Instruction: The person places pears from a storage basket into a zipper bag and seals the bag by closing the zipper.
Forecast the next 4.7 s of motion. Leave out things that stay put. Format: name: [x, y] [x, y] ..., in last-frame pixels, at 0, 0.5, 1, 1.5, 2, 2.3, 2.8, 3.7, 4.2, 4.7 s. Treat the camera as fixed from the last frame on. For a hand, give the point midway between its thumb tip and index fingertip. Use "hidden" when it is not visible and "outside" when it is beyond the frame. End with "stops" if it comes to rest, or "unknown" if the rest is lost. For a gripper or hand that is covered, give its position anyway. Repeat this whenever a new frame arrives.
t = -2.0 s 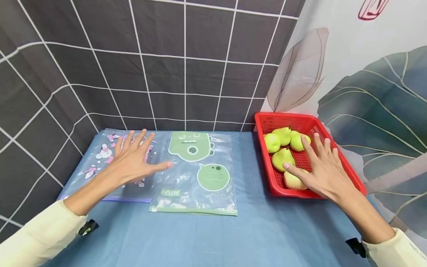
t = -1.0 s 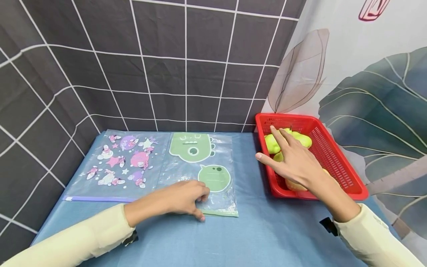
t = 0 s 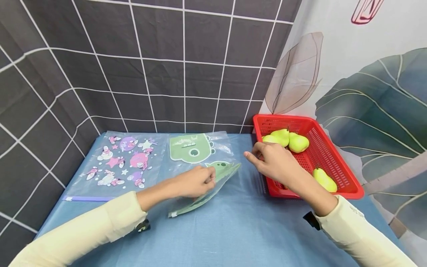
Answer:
clear zipper bag with green dinosaur print: [199, 167] [201, 169] [202, 173] [210, 172] [213, 161] [209, 157] [196, 157] [202, 160] stops
left hand: [217, 186] [223, 177] [227, 174] [222, 154] [217, 137] [212, 124] [206, 119] [216, 129] stops
right hand: [251, 156] [241, 177] [237, 175] [248, 159] [261, 144] [261, 143] [250, 150] [249, 148] [256, 145] [285, 151]

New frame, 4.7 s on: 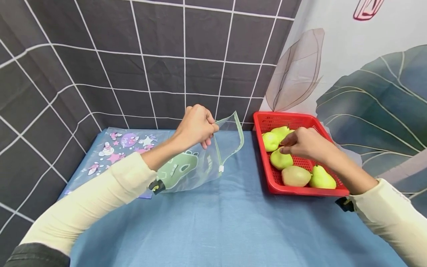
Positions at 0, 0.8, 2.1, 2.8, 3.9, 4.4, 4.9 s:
clear zipper bag with green dinosaur print: [201, 159] [200, 160] [200, 159] [201, 160] [203, 158] [210, 151] [210, 141]
green pear: [322, 179] [322, 179] hidden [307, 143] [232, 136] [211, 159] [200, 154]
left hand: [217, 129] [215, 129] [217, 129] [218, 130] [220, 124] [216, 113] [207, 100]

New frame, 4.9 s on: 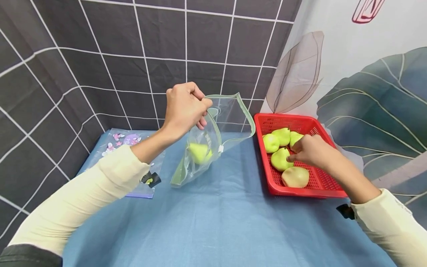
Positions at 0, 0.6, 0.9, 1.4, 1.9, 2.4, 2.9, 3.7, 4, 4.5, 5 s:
clear zipper bag with green dinosaur print: [210, 141] [210, 147] [211, 147] [211, 149] [212, 151] [212, 151] [214, 151] [212, 152] [209, 149] stops
green pear: [199, 153] [201, 157] [202, 157] [202, 157] [203, 159] [203, 159] [204, 160] [203, 159] [199, 157] [191, 155] [194, 157]
pale yellow pear: [295, 177] [295, 177] [295, 176] [295, 178] [298, 171] [286, 148] [270, 125] [236, 135] [218, 160] [206, 162] [212, 163]
left hand: [208, 102] [213, 111] [218, 113] [220, 116] [220, 119] [221, 120] [223, 119] [221, 117] [220, 112] [221, 111] [222, 106]
right hand: [293, 157] [296, 179] [299, 181] [300, 183] [299, 174] [289, 149] [275, 127] [240, 136] [241, 134] [264, 134] [277, 134]

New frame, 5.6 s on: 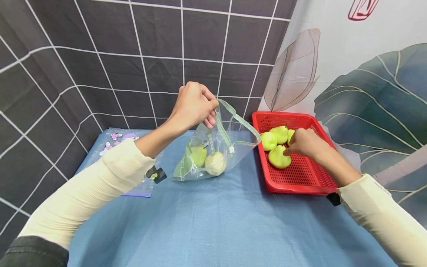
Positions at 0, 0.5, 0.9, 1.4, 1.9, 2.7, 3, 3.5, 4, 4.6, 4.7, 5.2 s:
green pear: [280, 157] [280, 158] [279, 157] [283, 155] [289, 135] [257, 123] [240, 132] [228, 165] [226, 165] [228, 164] stops
left hand: [218, 104] [218, 106] [218, 107] [219, 108] [218, 108] [221, 111] [221, 112] [221, 112] [221, 112] [221, 114] stops
right hand: [291, 154] [287, 154] [284, 153] [288, 149] [298, 128] [270, 116] [252, 128] [242, 127] [269, 119] [278, 129] [277, 132] [270, 134]

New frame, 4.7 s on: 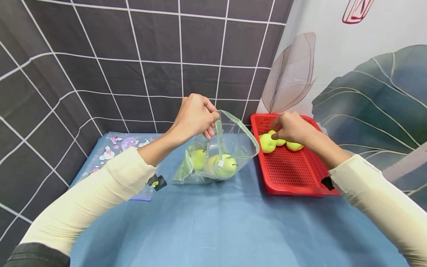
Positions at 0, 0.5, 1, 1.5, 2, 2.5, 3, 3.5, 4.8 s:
green pear: [268, 143] [268, 143] [267, 144] [268, 145] [268, 138] [265, 115] [245, 111] [235, 129] [201, 159]
right hand: [275, 133] [269, 136] [269, 140] [269, 144] [275, 140] [274, 114] [258, 112] [247, 132] [233, 155]

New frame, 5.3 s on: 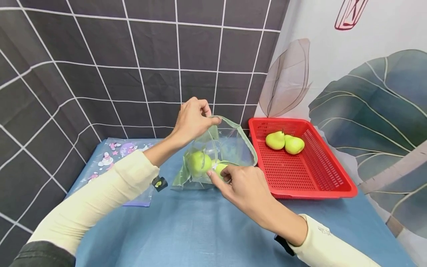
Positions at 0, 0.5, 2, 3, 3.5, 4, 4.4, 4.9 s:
clear zipper bag with green dinosaur print: [213, 154] [211, 154] [207, 147] [204, 134] [205, 141] [203, 146] stops
pale yellow pear: hidden hidden hidden [201, 152] [201, 159] stops
green pear: [221, 168] [225, 167] [215, 165] [217, 157] [217, 162] stops
green pear: [199, 163] [199, 164] [200, 149] [188, 152] [188, 158] stops
left hand: [217, 120] [216, 115] [166, 106] [161, 95] [164, 102] [210, 102] [235, 110] [237, 115]
right hand: [219, 178] [225, 175] [251, 113] [249, 95] [247, 107] [244, 113] [243, 115] [245, 116]

